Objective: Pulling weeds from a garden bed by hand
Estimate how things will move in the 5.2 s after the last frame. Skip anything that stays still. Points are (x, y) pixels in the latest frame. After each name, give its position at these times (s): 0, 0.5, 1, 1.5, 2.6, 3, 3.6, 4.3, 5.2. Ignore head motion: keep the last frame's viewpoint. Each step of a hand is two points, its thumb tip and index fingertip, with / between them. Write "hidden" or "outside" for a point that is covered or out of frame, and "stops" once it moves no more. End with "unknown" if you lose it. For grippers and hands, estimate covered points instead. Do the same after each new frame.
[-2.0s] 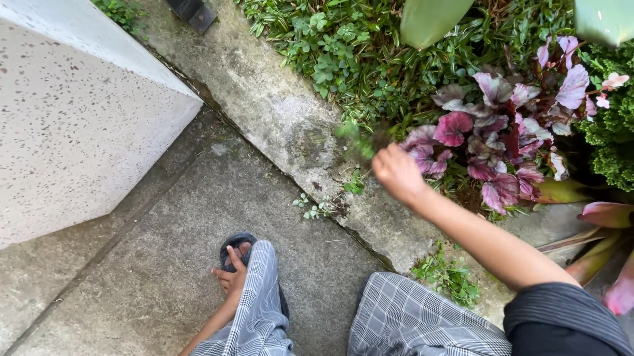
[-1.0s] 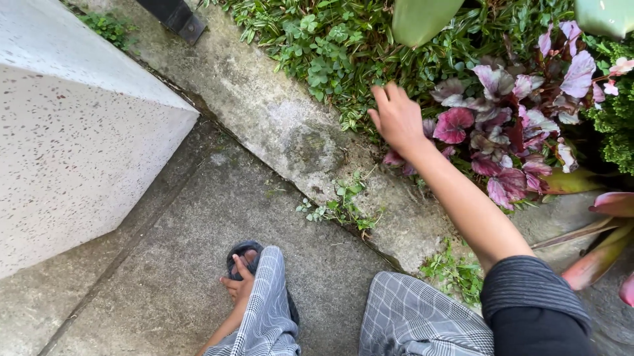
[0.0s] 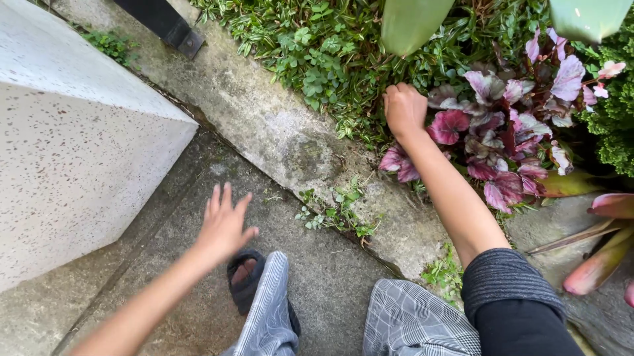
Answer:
tiny weed sprig: hidden hidden hidden hidden hidden hidden hidden (335, 194) (323, 291)
left hand: (256, 233)/(249, 198) (275, 171)/(281, 156) (277, 174)/(283, 155) (271, 177)/(282, 155) (272, 177)/(281, 156) (274, 175)/(282, 155) stops
right hand: (381, 99)/(390, 96) (378, 149)/(372, 146) (370, 157)/(374, 161) (374, 119)/(375, 112) (370, 157)/(372, 149) (368, 169)/(371, 170) (355, 152)/(360, 154) (341, 179)/(342, 181) (362, 159)/(364, 155)

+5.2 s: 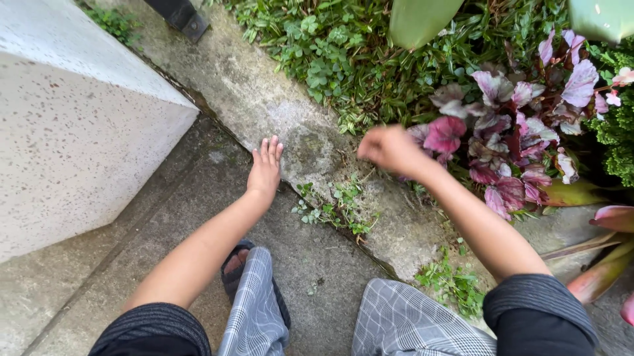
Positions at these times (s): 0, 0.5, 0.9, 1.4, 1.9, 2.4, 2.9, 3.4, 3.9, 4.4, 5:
right hand: (360, 153)/(362, 149) (380, 109)/(385, 108) (363, 110)/(364, 110) (354, 139)/(356, 142) (372, 70)/(375, 78) (398, 109)/(394, 107) (394, 119)/(397, 112) (404, 100)/(412, 100) (430, 111)/(421, 123) (417, 89)/(413, 89) (419, 94)/(424, 94)

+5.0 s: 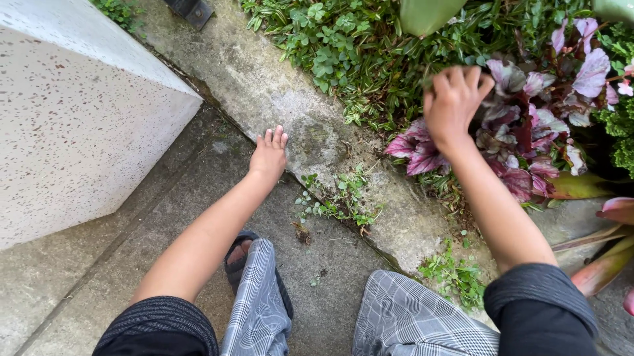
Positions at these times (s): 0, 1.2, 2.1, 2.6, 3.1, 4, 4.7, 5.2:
pale clover sprig: hidden hidden hidden hidden hidden (482, 60) (332, 175) (299, 205)
right hand: (426, 84)/(431, 84) (422, 60)/(422, 55) (428, 57)/(444, 36) (435, 92)/(431, 94) (452, 58)/(457, 42) (479, 66)/(493, 71) (405, 126)/(396, 111) (447, 140)/(455, 137)

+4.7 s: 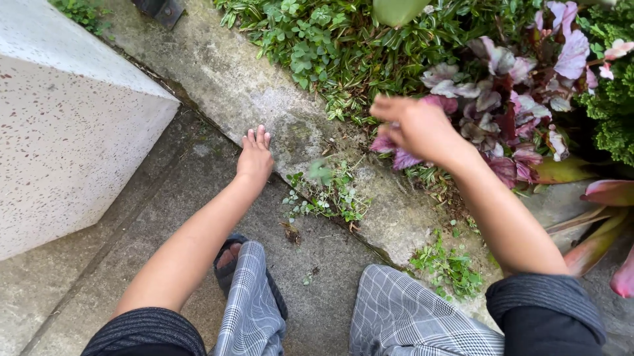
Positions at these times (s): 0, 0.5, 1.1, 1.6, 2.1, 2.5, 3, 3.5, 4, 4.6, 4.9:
pale clover sprig: (319, 173) (286, 205) stops
small green weed: hidden hidden hidden hidden hidden hidden (491, 42) (331, 179) stops
left hand: (264, 156)/(266, 137) (268, 156)/(266, 136) (266, 155)/(265, 135) (264, 154)/(265, 135) (265, 154)/(266, 136) (262, 157)/(268, 134) (273, 142)/(261, 109) (263, 80)/(238, 48) (261, 77)/(238, 46) stops
right hand: (386, 120)/(377, 106) (432, 132)/(439, 128) (470, 97)/(480, 94) (474, 72)/(476, 70) (458, 99)/(460, 79) (474, 55)/(467, 66) (505, 59)/(494, 50) (383, 164)/(371, 149) (451, 83)/(455, 83) (397, 166)/(398, 154) (442, 66)/(441, 50)

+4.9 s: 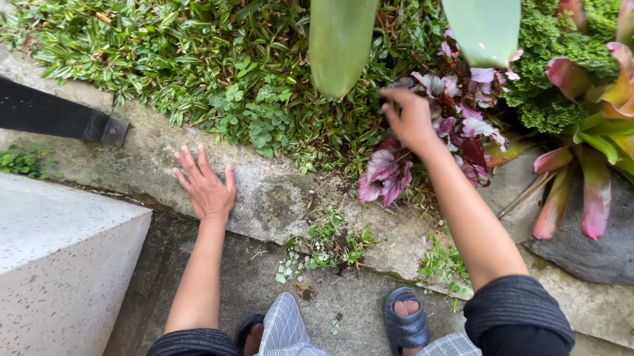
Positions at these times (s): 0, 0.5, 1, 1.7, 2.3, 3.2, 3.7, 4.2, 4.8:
bright green weed tuft: hidden hidden (444, 74) (424, 72) (454, 93) (366, 238) stops
right hand: (387, 108)/(381, 96) (418, 85)/(430, 71) (434, 77)/(432, 66) (406, 75)/(415, 68) (455, 84)/(449, 81) (406, 106)/(405, 99) (428, 94)/(431, 94) (439, 96)/(438, 92) (381, 211)/(369, 196)

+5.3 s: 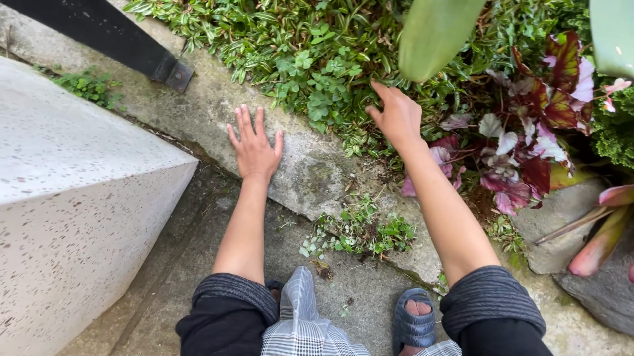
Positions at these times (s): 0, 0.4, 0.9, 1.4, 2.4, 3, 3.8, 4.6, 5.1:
broad-leaved clover weed: hidden hidden hidden hidden hidden (354, 103) (347, 93) (359, 217) (359, 217)
right hand: (373, 108)/(374, 86) (396, 106)/(395, 104) (379, 110)/(384, 102) (379, 118)/(377, 116) (360, 116)/(354, 110) (349, 108)/(347, 106) (341, 97)/(337, 98) (352, 96)/(358, 78) (361, 89)/(361, 87)

